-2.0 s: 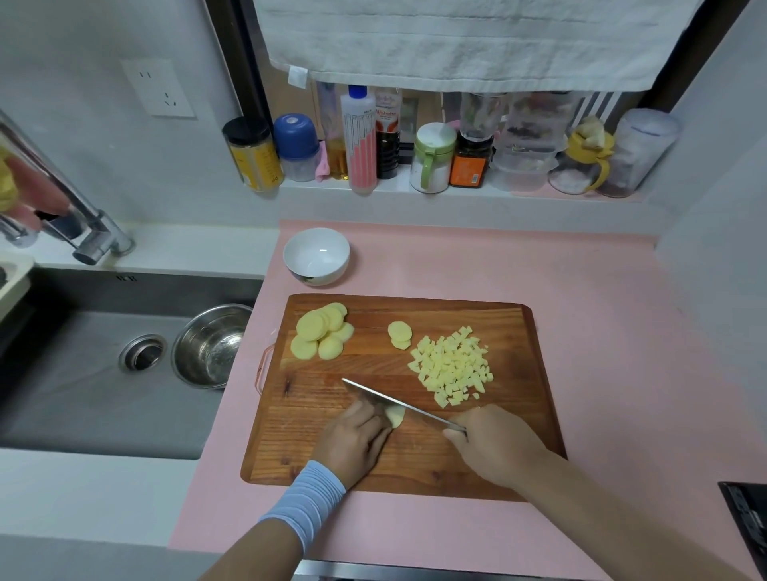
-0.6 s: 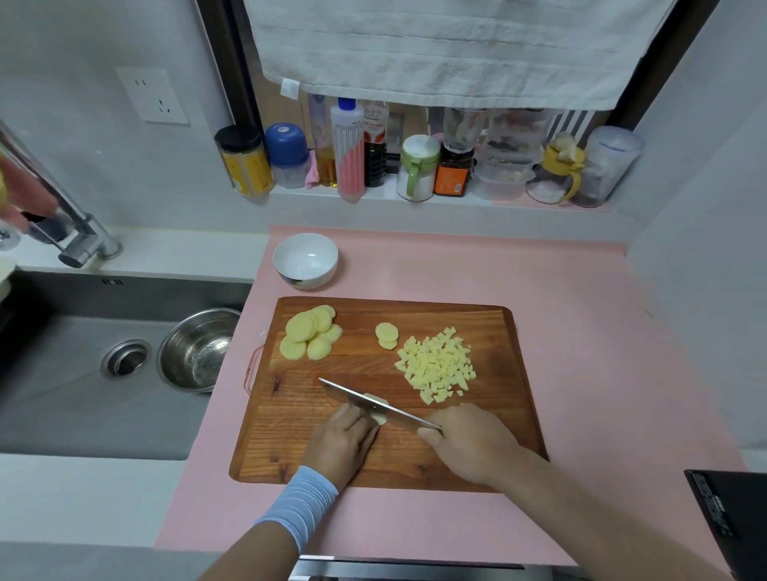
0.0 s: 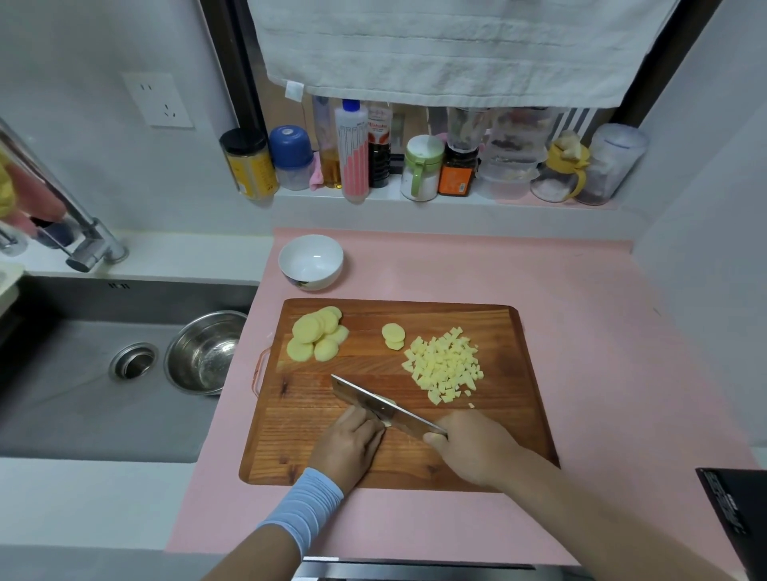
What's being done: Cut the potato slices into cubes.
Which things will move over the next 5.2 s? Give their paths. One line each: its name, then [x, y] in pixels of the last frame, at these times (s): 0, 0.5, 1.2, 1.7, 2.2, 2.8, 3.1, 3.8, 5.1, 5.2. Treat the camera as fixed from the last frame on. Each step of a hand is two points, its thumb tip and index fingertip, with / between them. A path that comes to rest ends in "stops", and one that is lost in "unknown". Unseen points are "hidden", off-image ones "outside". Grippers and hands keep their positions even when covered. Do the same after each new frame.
steel cleaver: [386, 407] [427, 372] [395, 398] [391, 391] [386, 398] [380, 393] [378, 394] [374, 400] [386, 381] [381, 390]
left hand: [383, 425]/[381, 430] [383, 421]/[386, 400] [391, 416]/[386, 419] [389, 419]/[388, 420] [385, 420]/[383, 423] [379, 423]/[377, 425] [377, 422]/[375, 425] [377, 423]/[373, 427] [362, 421]/[358, 422] [355, 414]/[355, 417]
right hand: [427, 431]/[452, 451] [459, 399]/[473, 429] [429, 429]/[431, 448] [422, 426]/[426, 450] [418, 430]/[418, 447] [409, 428]/[412, 450] [408, 428]/[411, 452] [404, 434]/[405, 455] [417, 416]/[426, 447] [412, 424]/[421, 454]

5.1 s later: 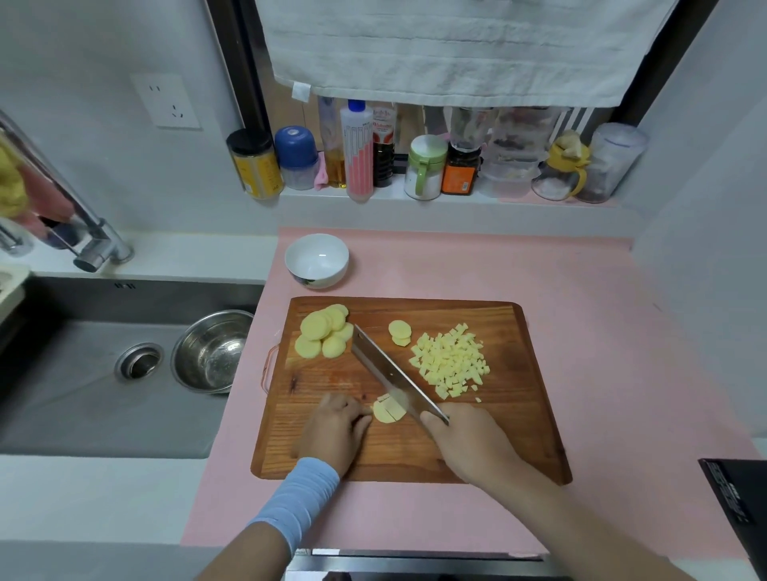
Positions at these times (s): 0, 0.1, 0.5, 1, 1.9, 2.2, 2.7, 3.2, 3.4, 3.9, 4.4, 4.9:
steel cleaver: [395, 375] [391, 384] [394, 407] [464, 344] [455, 338] [437, 339] [395, 386] [385, 396] [379, 402] [385, 390] [376, 386] [383, 397]
small stack of potato slices: [399, 328] [399, 328] [399, 328] [399, 328] [394, 336] [377, 347] [374, 404] [375, 399] [372, 398] [377, 402] [375, 399] [376, 406]
left hand: [370, 416]/[367, 418] [363, 410]/[363, 412] [310, 404]/[320, 398] [406, 391]/[403, 365] [389, 330]/[403, 315] [386, 350]/[385, 343] [364, 401]/[364, 397] [375, 409]/[373, 412] stops
right hand: [427, 409]/[437, 439] [422, 417]/[432, 446] [425, 432]/[433, 462] [494, 375]/[497, 400] [481, 367]/[490, 397] [463, 368]/[470, 394] [428, 410]/[446, 437] [422, 415]/[423, 424] [416, 423]/[420, 433] [420, 416]/[437, 440] [412, 411]/[429, 434] [421, 421]/[439, 446]

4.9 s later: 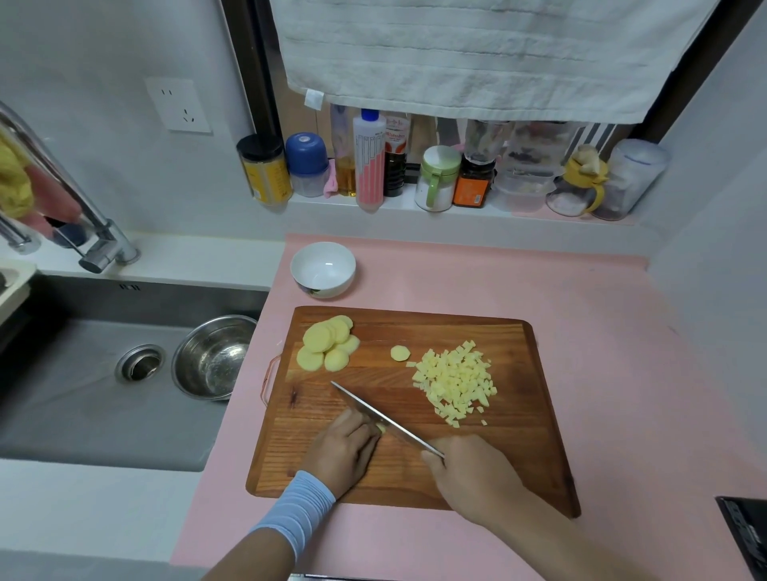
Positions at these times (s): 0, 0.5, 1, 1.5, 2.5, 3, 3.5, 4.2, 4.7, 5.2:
steel cleaver: [386, 419] [373, 407] [377, 418] [372, 412] [375, 423] [369, 413] [384, 415] [384, 433] [425, 370] [410, 376]
small stack of potato slices: [379, 425] [378, 426] [378, 430] hidden hidden hidden [389, 405] [371, 402] [375, 409] [374, 413]
left hand: [377, 432]/[377, 432] [376, 431]/[377, 433] [374, 432]/[372, 439] [373, 434]/[373, 436] [370, 437]/[371, 440] [369, 437]/[372, 438] [300, 371]/[315, 369] [375, 407]/[375, 405] [377, 413]/[385, 391] [379, 424]/[378, 394]
right hand: [425, 446]/[443, 475] [408, 438]/[421, 458] [415, 446]/[436, 477] [408, 442]/[425, 468] [411, 453]/[433, 483] [403, 441]/[422, 464] [431, 418]/[417, 398] [442, 430]/[421, 409] [463, 398]/[466, 421] [443, 407]/[442, 431]

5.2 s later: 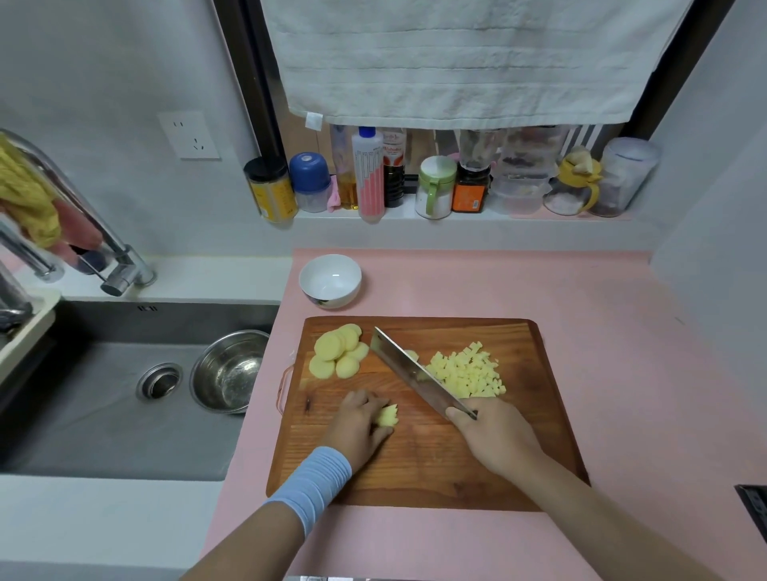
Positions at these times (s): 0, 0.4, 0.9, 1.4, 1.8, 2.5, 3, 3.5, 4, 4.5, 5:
steel cleaver: [418, 376] [417, 385] [406, 406] [404, 409] [395, 423] [392, 409] [393, 418] [389, 413] [402, 406] [469, 374] [476, 360]
left hand: [392, 427]/[389, 397] [390, 428]/[384, 407] [396, 436]/[384, 419] [393, 433]/[389, 436] [392, 434]/[397, 429] [389, 437]/[389, 434] [390, 438]/[391, 434] [388, 435]/[389, 435] [389, 435]/[385, 430] [409, 397]/[407, 386] [457, 406]/[472, 388]
right hand: [452, 405]/[453, 429] [452, 417]/[461, 444] [438, 431]/[445, 450] [438, 435]/[447, 459] [438, 443]/[437, 449] [433, 435]/[444, 455] [434, 439]/[452, 467] [428, 439]/[444, 458] [439, 424]/[459, 448] [506, 401]/[518, 426] [506, 388]/[518, 417]

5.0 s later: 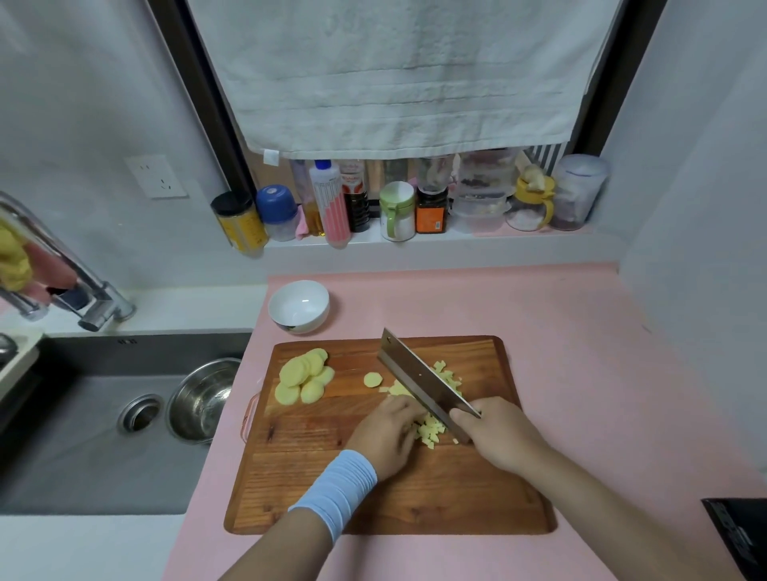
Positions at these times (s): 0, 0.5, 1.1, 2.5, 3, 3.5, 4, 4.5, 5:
steel cleaver: [424, 381] [412, 408] [411, 414] [342, 431] [349, 424] [347, 430] [342, 428] [352, 420] [369, 436]
small round potato slice: [373, 380] [373, 380] [373, 380] [356, 437] [356, 438] [356, 441] stops
left hand: [412, 427]/[427, 408] [330, 377]/[346, 373] [326, 369]/[354, 360] [350, 449]/[357, 441] [351, 445]/[355, 446] [349, 448]/[353, 449] [347, 446]/[352, 450] [317, 425]/[331, 424] [322, 403]/[333, 406]
right hand: [454, 408]/[465, 437] [468, 421]/[458, 408] [457, 420]/[451, 409] [383, 447]/[381, 454] [388, 448]/[394, 469] [384, 449]/[389, 464] [382, 454]/[392, 474] [388, 439]/[390, 461] [430, 459]/[422, 446]

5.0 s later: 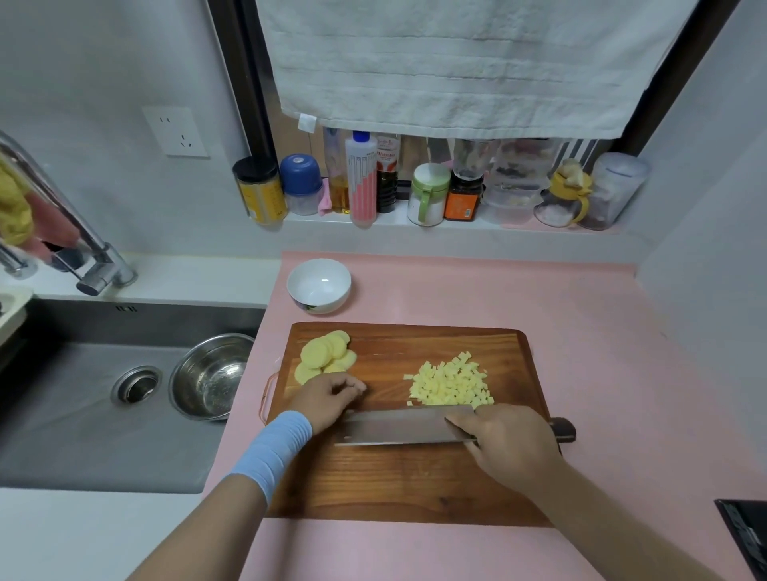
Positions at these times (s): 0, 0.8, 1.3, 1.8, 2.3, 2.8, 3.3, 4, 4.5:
steel cleaver: [404, 425] [429, 387] [409, 414] [399, 422] [389, 425] [391, 419] [381, 432] [409, 381] [397, 377]
left hand: [352, 388]/[364, 392] [375, 413]/[376, 426] [385, 441]/[381, 430] [379, 451]/[376, 444] [379, 438]/[378, 444] [377, 441]/[376, 434] [323, 431]/[332, 428] [328, 358]/[326, 340] [325, 361]/[332, 348]
right hand: [468, 452]/[460, 439] [463, 420]/[453, 425] [438, 444]/[451, 474] [426, 455]/[433, 486] [419, 460]/[426, 494] [419, 452]/[429, 483] [414, 460]/[431, 492] [437, 410]/[438, 434] [421, 408]/[429, 437]

